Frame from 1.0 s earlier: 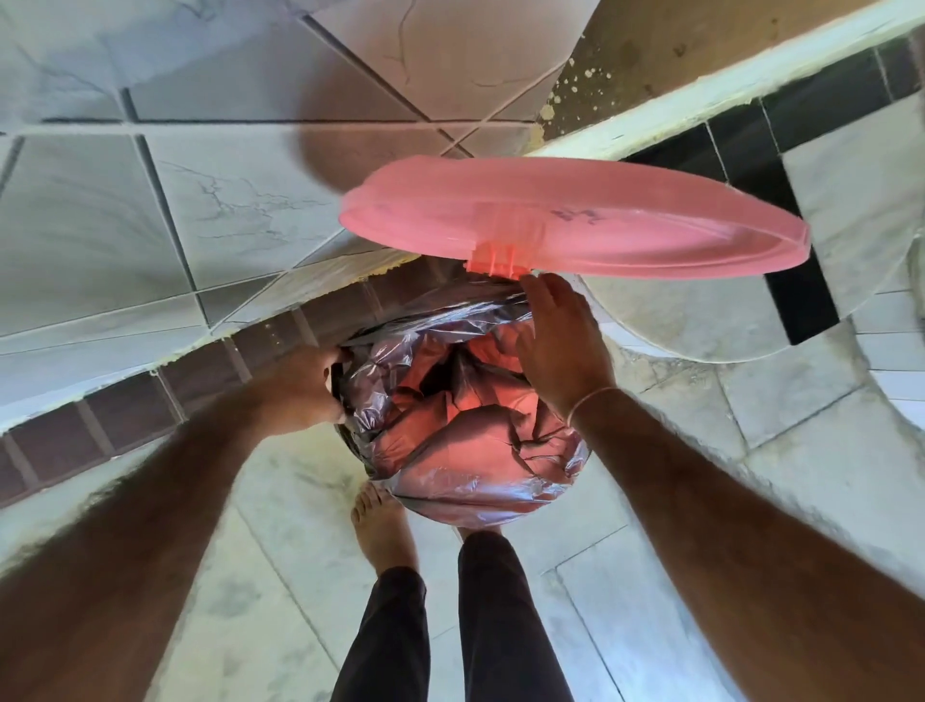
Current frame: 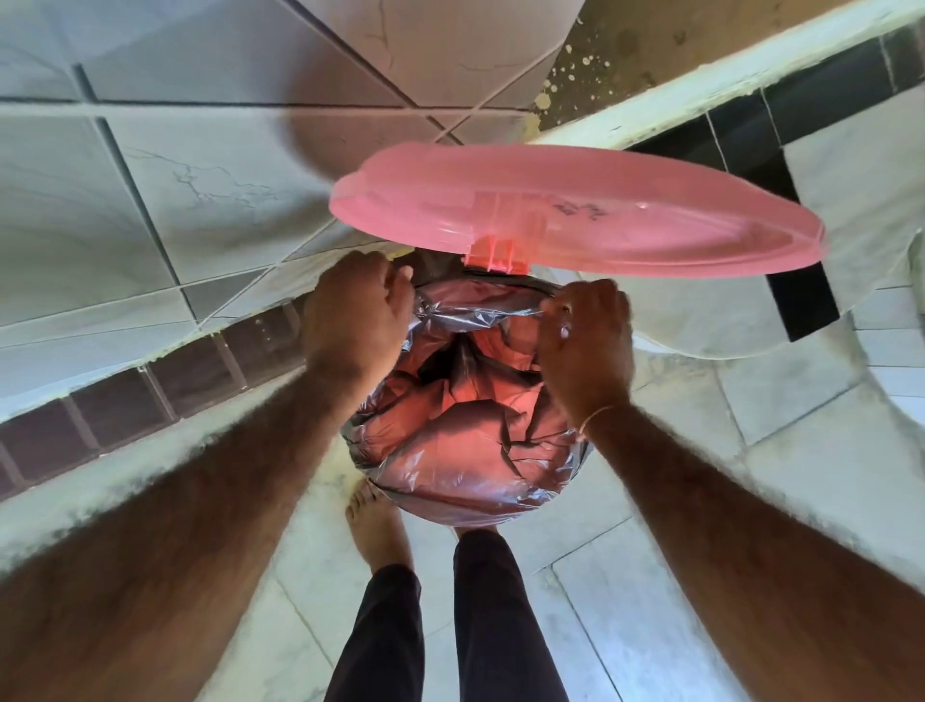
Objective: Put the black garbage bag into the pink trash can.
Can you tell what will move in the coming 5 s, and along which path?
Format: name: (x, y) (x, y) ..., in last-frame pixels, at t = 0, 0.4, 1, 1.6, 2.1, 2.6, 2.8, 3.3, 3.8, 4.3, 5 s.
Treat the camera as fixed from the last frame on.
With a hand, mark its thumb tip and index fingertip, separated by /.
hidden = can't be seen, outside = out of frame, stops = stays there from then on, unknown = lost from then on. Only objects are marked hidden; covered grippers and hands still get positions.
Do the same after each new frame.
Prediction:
black garbage bag: (465, 402) (473, 401) (473, 403) (479, 398) (474, 396) (475, 395) (477, 401) (478, 402) (476, 402) (489, 426) hidden
pink trash can lid: (577, 210) (577, 210) (577, 210) (577, 210) (577, 210) (577, 210) (577, 210) (577, 210) (577, 210) (577, 210) (483, 414)
left hand: (405, 265)/(391, 299) (448, 280)/(459, 291) (381, 337)/(373, 332) (326, 392)/(331, 406) (342, 457)/(391, 435) (386, 469)/(384, 454) (375, 452)/(368, 434) (355, 371)/(338, 362) (360, 454)/(391, 457) (317, 335)/(345, 353) (353, 440)/(352, 413)
right hand: (558, 304)/(564, 309) (519, 310)/(499, 317) (591, 327)/(570, 359) (613, 458)/(608, 463) (560, 489)/(512, 475) (423, 514)/(444, 497) (496, 435)/(501, 423) (615, 349)/(586, 365) (604, 469)/(542, 470) (698, 379)/(657, 396) (602, 468)/(594, 464)

